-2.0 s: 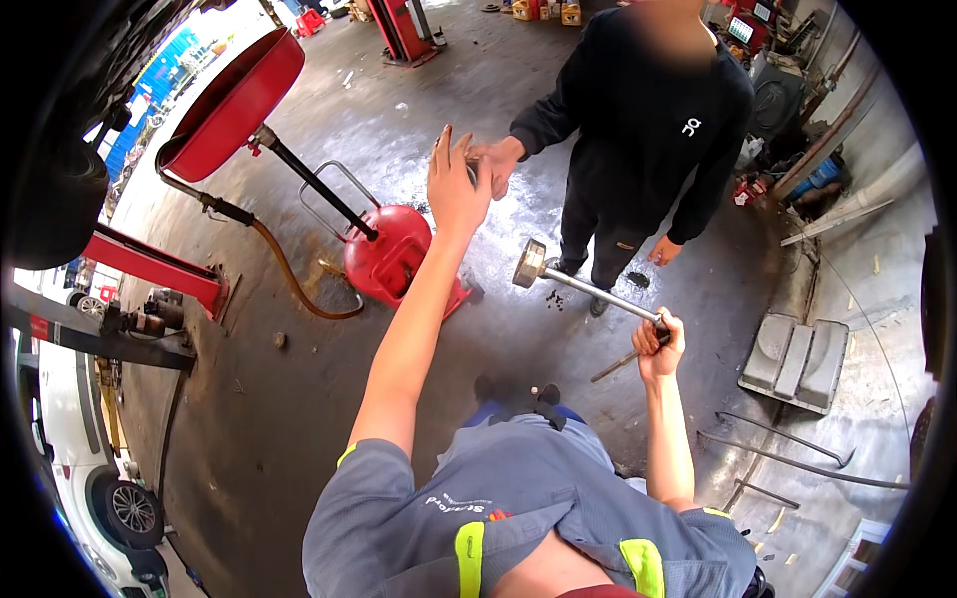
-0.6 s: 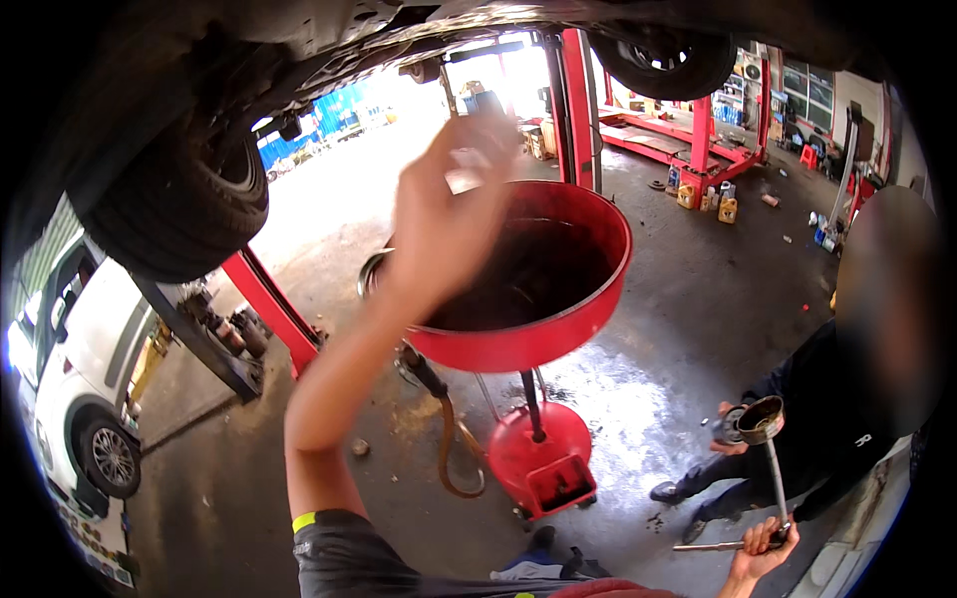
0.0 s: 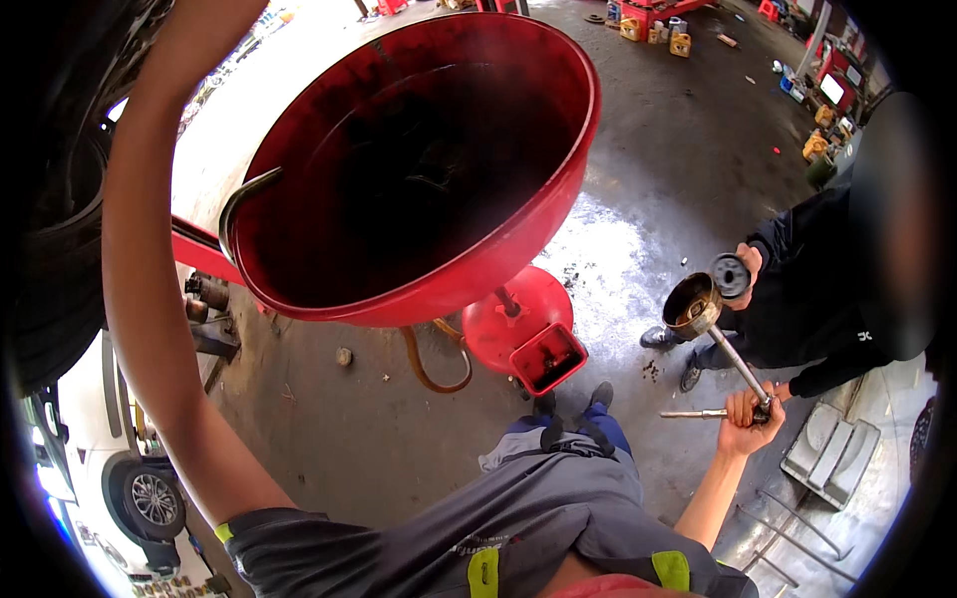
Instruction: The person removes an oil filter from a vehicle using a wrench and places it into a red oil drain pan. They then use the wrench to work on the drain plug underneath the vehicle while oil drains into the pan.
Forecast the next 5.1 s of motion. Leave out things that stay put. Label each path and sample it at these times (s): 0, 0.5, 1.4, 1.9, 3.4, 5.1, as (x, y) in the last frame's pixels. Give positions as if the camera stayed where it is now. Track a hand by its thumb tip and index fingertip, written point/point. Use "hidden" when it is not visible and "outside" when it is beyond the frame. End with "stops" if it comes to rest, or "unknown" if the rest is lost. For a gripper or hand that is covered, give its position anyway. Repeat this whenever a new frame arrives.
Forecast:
ratchet wrench with extension and filter cup: (731, 356) (725, 367) (731, 366) (716, 370) (786, 399) (696, 410)
used black oil filter: hidden (472, 144) (493, 86) (479, 90) stops
left hand: outside (453, 161)/(491, 118) (491, 61)/(488, 51) (475, 44)/(487, 32) (749, 257)/(755, 218) (497, 445)/(491, 447)
right hand: (780, 399)/(764, 405) (770, 405)/(759, 404) (773, 404)/(757, 414) (765, 417)/(753, 425) (811, 444)/(803, 446) (737, 452)/(730, 455)

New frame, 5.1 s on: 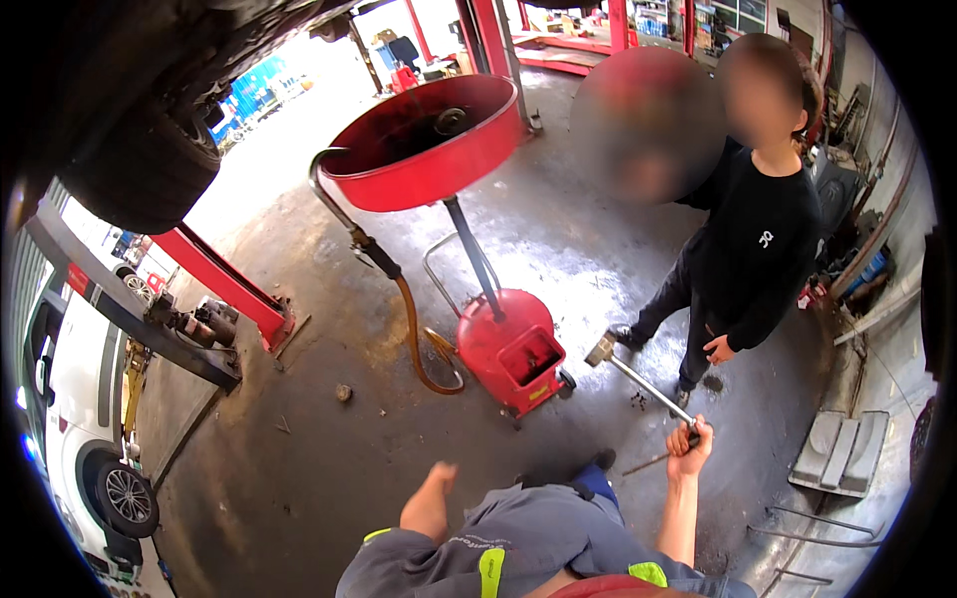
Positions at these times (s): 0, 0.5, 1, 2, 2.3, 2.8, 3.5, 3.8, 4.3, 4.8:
ratchet wrench with extension and filter cup: (650, 389) (628, 364) (648, 286) (530, 311) (483, 371) (478, 392) (530, 425) (575, 440) (638, 480) (650, 475)
left hand: (462, 468)/(457, 471) (445, 495)/(447, 501) (487, 443)/(488, 448) (470, 482)/(472, 486) (459, 501)/(462, 505) (439, 521)/(442, 525) (449, 540)/(450, 542) (459, 517)/(460, 518) (509, 384)/(506, 380) (526, 364)/(520, 359)
right hand: (703, 421)/(696, 428) (688, 392)/(681, 400) (711, 302)/(697, 317) (605, 287)/(603, 300) (560, 341)/(560, 355) (553, 376)/(561, 389) (550, 421)/(569, 420) (591, 439)/(607, 441) (652, 483)/(666, 487) (670, 483)/(678, 492)

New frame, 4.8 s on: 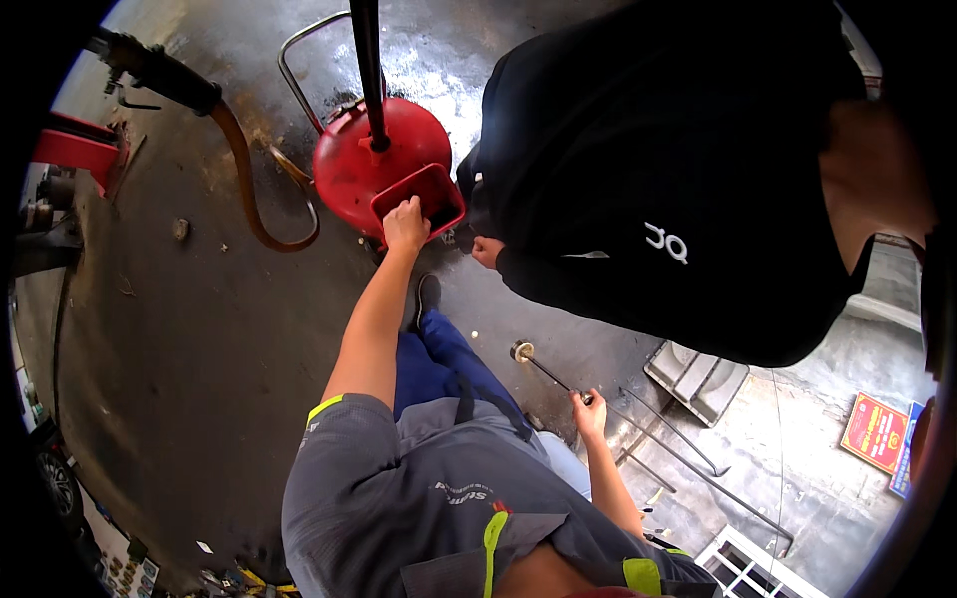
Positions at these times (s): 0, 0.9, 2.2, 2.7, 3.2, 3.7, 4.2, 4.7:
ratchet wrench with extension and filter cup: (553, 375) (509, 302) (531, 419) (595, 434) (639, 443) (722, 410) (776, 341) (771, 269)
left hand: (423, 217)/(416, 209) (295, 390)/(309, 404) (386, 213)/(372, 229) (512, 323)/(501, 322) (657, 383)/(647, 392) (733, 346)/(726, 353) (801, 322)/(791, 310) (758, 220)/(755, 230)
right hand: (574, 391)/(581, 402) (520, 308)/(536, 299) (548, 437)/(542, 447) (606, 472)/(600, 479) (643, 473)/(637, 483) (722, 435)/(726, 446) (768, 359)/(758, 368) (782, 286)/(785, 291)

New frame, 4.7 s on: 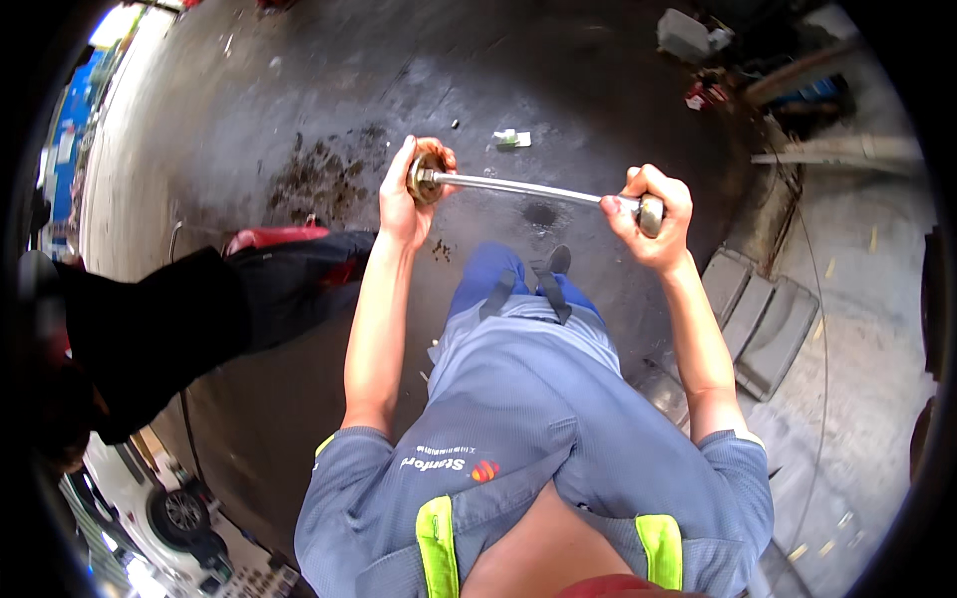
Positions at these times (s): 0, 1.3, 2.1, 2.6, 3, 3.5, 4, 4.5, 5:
ratchet wrench with extension and filter cup: (526, 190) outside hidden (101, 79) (103, 122) (116, 113) (169, 89) (191, 143) (270, 260)
left hand: (404, 141)/(440, 148) (158, 30)/(170, 17) unknown
right hand: (603, 201)/(635, 208) outside unknown

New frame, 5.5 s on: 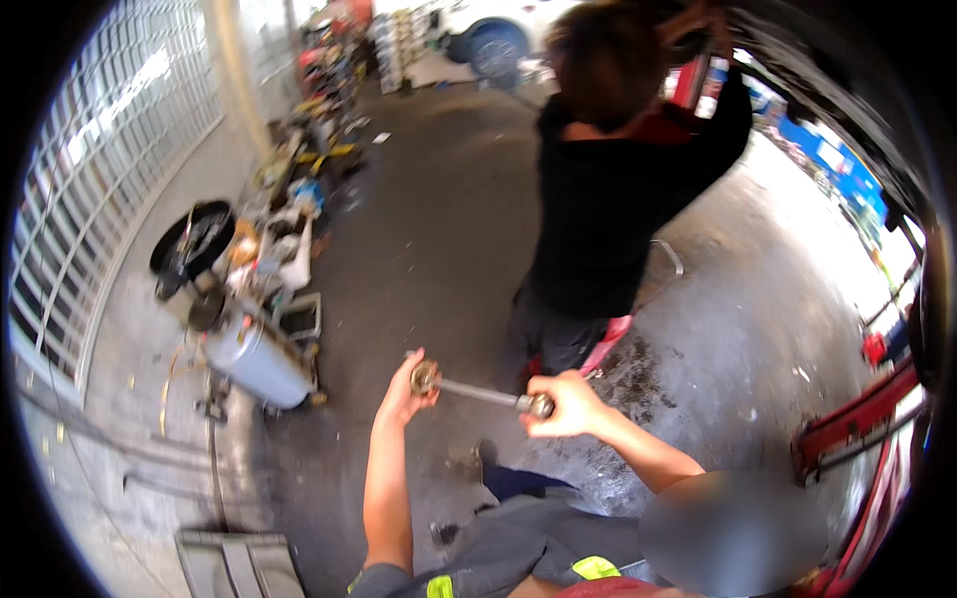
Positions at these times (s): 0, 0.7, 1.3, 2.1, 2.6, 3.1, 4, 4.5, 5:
ratchet wrench with extension and filter cup: (481, 393) (395, 273) (396, 212) (432, 174) (481, 162) (536, 171) (543, 148) (544, 148) (497, 173)
left hand: (420, 350)/(434, 369) (338, 262)/(347, 263) (360, 203)/(368, 205) (409, 156)/(415, 165) (494, 146)/(487, 159) (542, 157)/(539, 165) (552, 144)/(549, 151) (569, 144)/(567, 151) (548, 168)/(531, 179)
right hand: (525, 421)/(541, 406) (437, 275)/(449, 283) (434, 206)/(440, 217) (444, 172)/(450, 177) (471, 163)/(479, 165) (533, 175)/(534, 178) (537, 142)/(541, 146) (523, 142)/(525, 148) (467, 167)/(471, 171)

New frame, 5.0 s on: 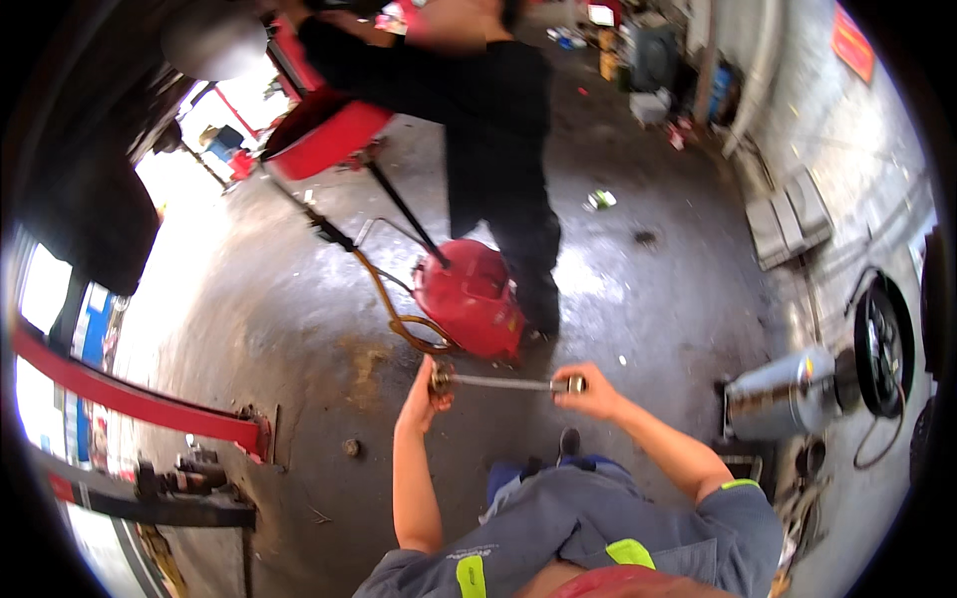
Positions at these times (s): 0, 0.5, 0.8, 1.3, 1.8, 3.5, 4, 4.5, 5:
ratchet wrench with extension and filter cup: (505, 383) (617, 345) (680, 299) (738, 241) (711, 195) (545, 80) (506, 95) (453, 80) (477, 98)
left hand: (424, 356)/(452, 373) (567, 287)/(572, 304) (637, 247)/(643, 267) (698, 208)/(702, 217) (672, 175)/(676, 190) (512, 91)/(520, 95) (475, 113)/(491, 118) (424, 90)/(428, 94) (466, 120)/(470, 123)
right hand: (553, 403)/(551, 389) (664, 385)/(665, 370) (715, 329)/(714, 318) (775, 260)/(771, 266) (741, 201)/(739, 199) (566, 69)/(566, 72) (523, 76)/(518, 77) (475, 69)/(473, 74) (482, 77)/(475, 81)

